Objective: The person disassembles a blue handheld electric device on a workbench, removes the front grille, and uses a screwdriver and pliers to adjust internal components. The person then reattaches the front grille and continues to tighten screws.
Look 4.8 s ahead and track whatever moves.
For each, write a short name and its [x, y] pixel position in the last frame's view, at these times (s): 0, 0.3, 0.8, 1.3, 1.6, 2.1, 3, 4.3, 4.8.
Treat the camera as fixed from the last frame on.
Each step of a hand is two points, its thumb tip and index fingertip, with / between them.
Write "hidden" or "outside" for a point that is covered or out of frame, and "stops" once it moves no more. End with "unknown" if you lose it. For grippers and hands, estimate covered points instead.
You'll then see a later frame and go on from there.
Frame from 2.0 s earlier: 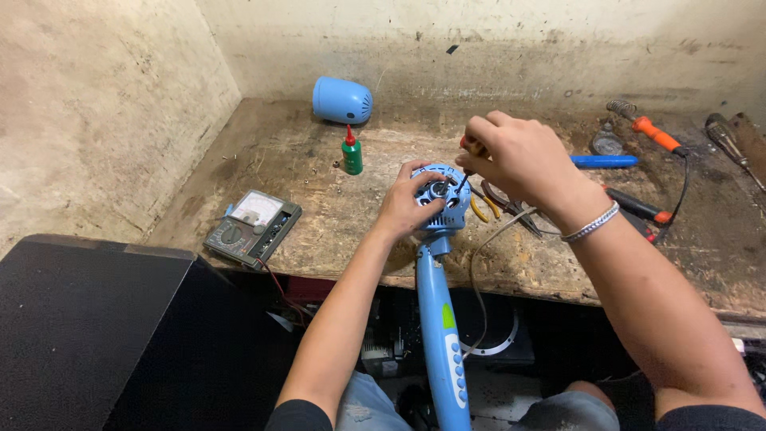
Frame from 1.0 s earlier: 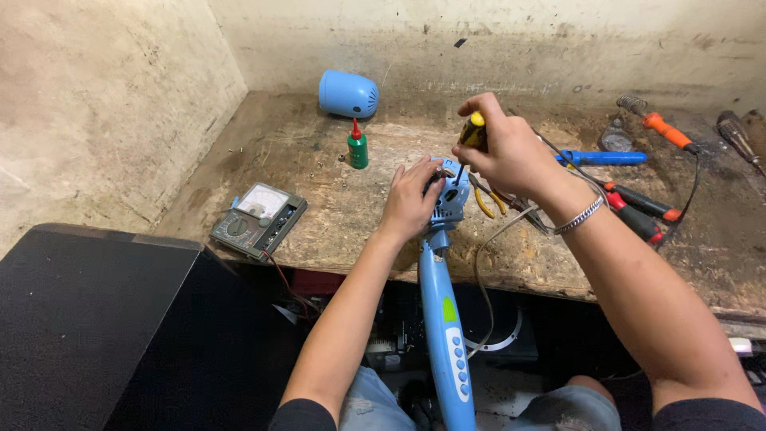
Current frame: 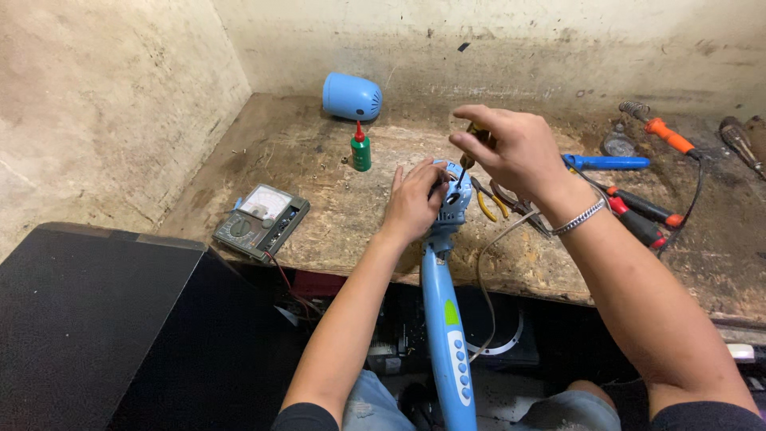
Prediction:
yellow and black screwdriver: [472, 148] [470, 149] [469, 150] [480, 147] [480, 147] [480, 153] [461, 152] [487, 150] [490, 145]
right hand: [457, 135]/[452, 110] [462, 149]/[455, 119] [461, 160]/[463, 132] [467, 136]/[480, 120] [466, 149]/[473, 107] [464, 175]/[460, 153] [457, 175]/[463, 162] [466, 175]/[469, 166] [469, 172]/[474, 168]

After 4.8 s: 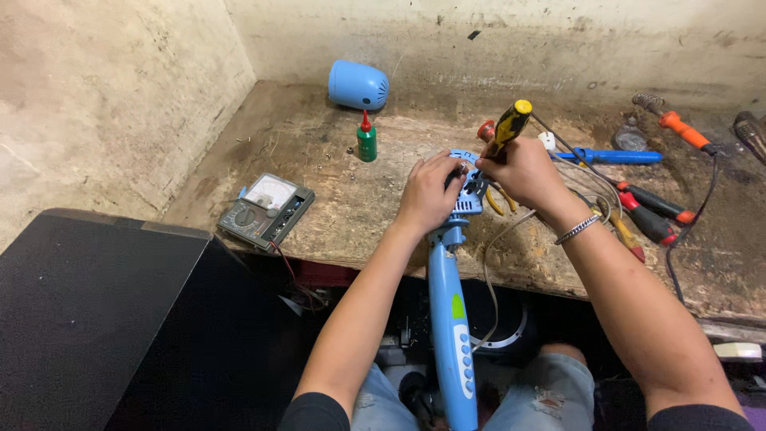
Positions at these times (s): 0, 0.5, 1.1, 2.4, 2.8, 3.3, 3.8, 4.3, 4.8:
right hand: [478, 165]/[483, 160] [474, 166]/[479, 158] [479, 166]/[487, 161] [479, 168]/[477, 175] [474, 167]/[472, 166] [479, 164]/[482, 173] [471, 168]/[477, 169] [473, 168]/[475, 169] [476, 171]/[477, 161]

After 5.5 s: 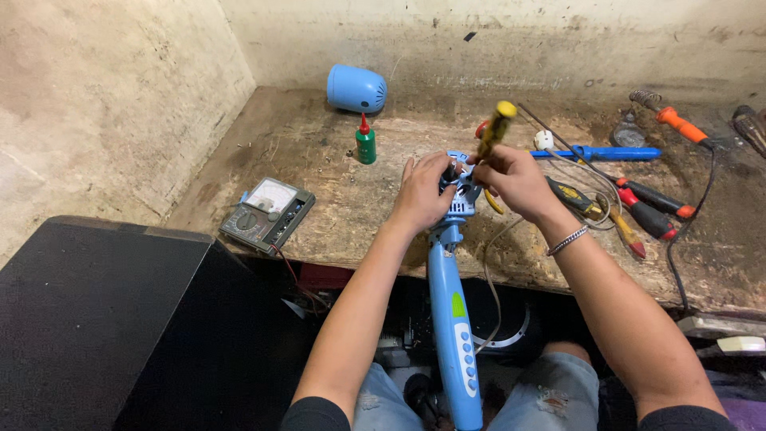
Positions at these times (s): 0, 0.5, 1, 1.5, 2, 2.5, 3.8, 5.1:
yellow and black screwdriver: [491, 138] [493, 133] [489, 140] [500, 143] [512, 153] [494, 181] [500, 168] [493, 146]
left hand: [453, 189]/[457, 173] [453, 189]/[457, 173] [456, 190]/[458, 173] [455, 190]/[458, 170] [461, 196]/[460, 168] [468, 203]/[429, 159] [472, 197]/[466, 157] [468, 187]/[462, 168]
right hand: [470, 171]/[469, 165] [478, 164]/[471, 163] [476, 166]/[473, 163] [479, 166]/[481, 166] [484, 150]/[482, 155] [473, 187]/[478, 169] [489, 174]/[485, 170] [487, 157]/[484, 119]

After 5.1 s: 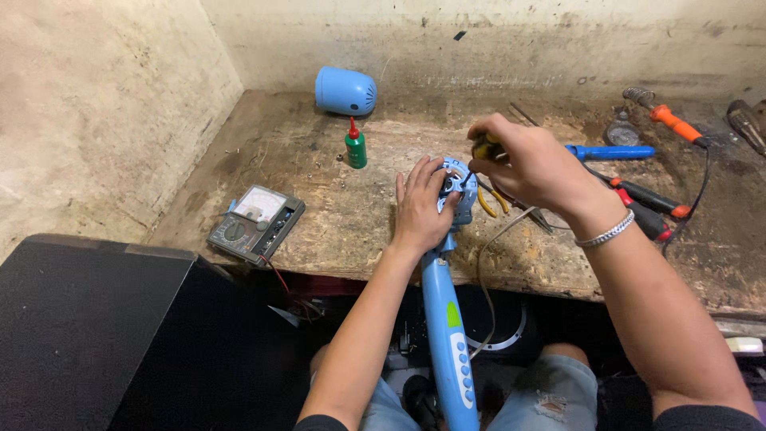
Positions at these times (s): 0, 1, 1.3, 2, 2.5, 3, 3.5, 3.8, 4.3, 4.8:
yellow and black screwdriver: [481, 156] [471, 152] [430, 175] [416, 166] [444, 158] [447, 154] [454, 155] [453, 153] [452, 153] [459, 142]
left hand: [459, 195]/[451, 174] [463, 201]/[440, 162] [454, 202]/[418, 161] [448, 243]/[401, 192] [452, 238]/[400, 188] [449, 240]/[406, 191] [388, 204]/[369, 171] [328, 189]/[325, 186] [352, 184]/[352, 183] [432, 156]/[428, 155]
right hand: [476, 167]/[471, 128] [476, 171]/[498, 140] [443, 191]/[444, 166] [422, 182]/[431, 158] [451, 171]/[466, 138] [439, 167]/[450, 140] [449, 168]/[455, 145] [449, 167]/[454, 144] [449, 169]/[453, 145] [466, 151]/[459, 143]

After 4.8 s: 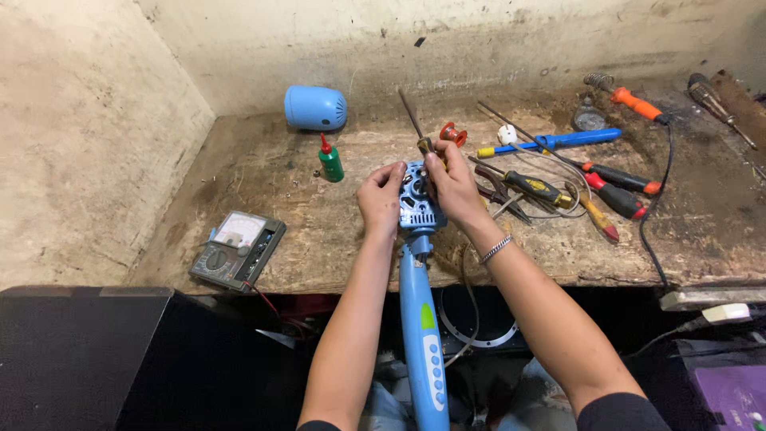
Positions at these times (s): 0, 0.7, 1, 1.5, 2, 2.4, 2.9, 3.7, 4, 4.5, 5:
blue electric fan body with motor: [415, 279] [415, 280] [415, 279] [415, 280] [416, 279] [416, 281] [415, 280] [415, 281] [414, 281] [405, 283] [392, 287]
yellow and black screwdriver: [426, 147] [422, 156] [415, 161] [415, 161] [420, 162] [421, 162] [441, 146] [476, 162] [475, 159] [469, 161] [474, 181]
small metal screw: hidden hidden [359, 126] [361, 128] [369, 127] [367, 128] [388, 105] [416, 164] [419, 158] [407, 153] [414, 175]
left hand: [403, 163]/[400, 163] [362, 127]/[373, 135] [351, 112]/[356, 122] [355, 115]/[361, 125] [365, 120]/[366, 127] [391, 149]/[379, 146] [449, 214]/[411, 173] [447, 211]/[403, 171] [444, 209]/[402, 171] [389, 195]/[379, 181] [340, 195]/[341, 196]
right hand: [434, 155]/[427, 148] [425, 170]/[430, 139] [421, 171]/[419, 150] [421, 172]/[419, 152] [427, 172]/[424, 153] [429, 172]/[428, 154] [452, 163]/[455, 144] [494, 164]/[493, 149] [494, 164]/[492, 149] [490, 166]/[492, 154] [491, 183]/[493, 172]

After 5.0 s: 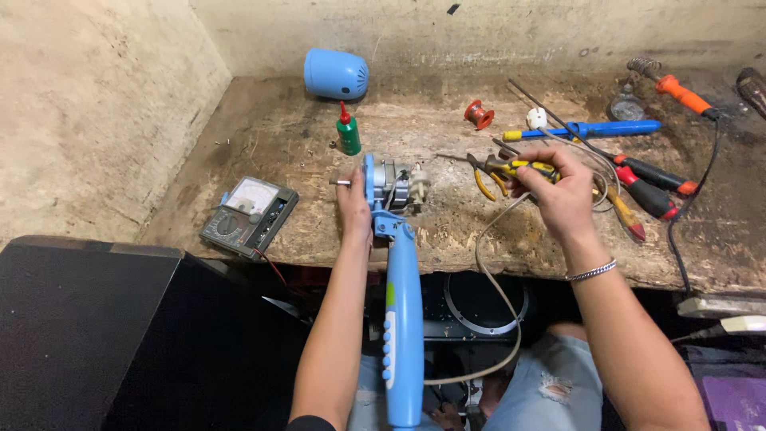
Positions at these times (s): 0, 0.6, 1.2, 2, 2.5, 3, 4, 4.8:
yellow and black screwdriver: [500, 165] [483, 191] [479, 189] [475, 180] [473, 183] [472, 183] [452, 197] [452, 190]
left hand: [357, 169]/[356, 171] [402, 182]/[395, 177] [410, 191]/[406, 188] [409, 196]/[408, 188] [406, 194]/[407, 188] [407, 195]/[406, 191] [410, 198]/[405, 187] [372, 179]/[353, 185]
right hand: [519, 169]/[522, 157] [502, 191]/[504, 182] [497, 191]/[499, 181] [492, 178]/[491, 170] [491, 179]/[489, 173] [490, 178]/[488, 173] [437, 201]/[435, 194] [433, 191]/[427, 174]

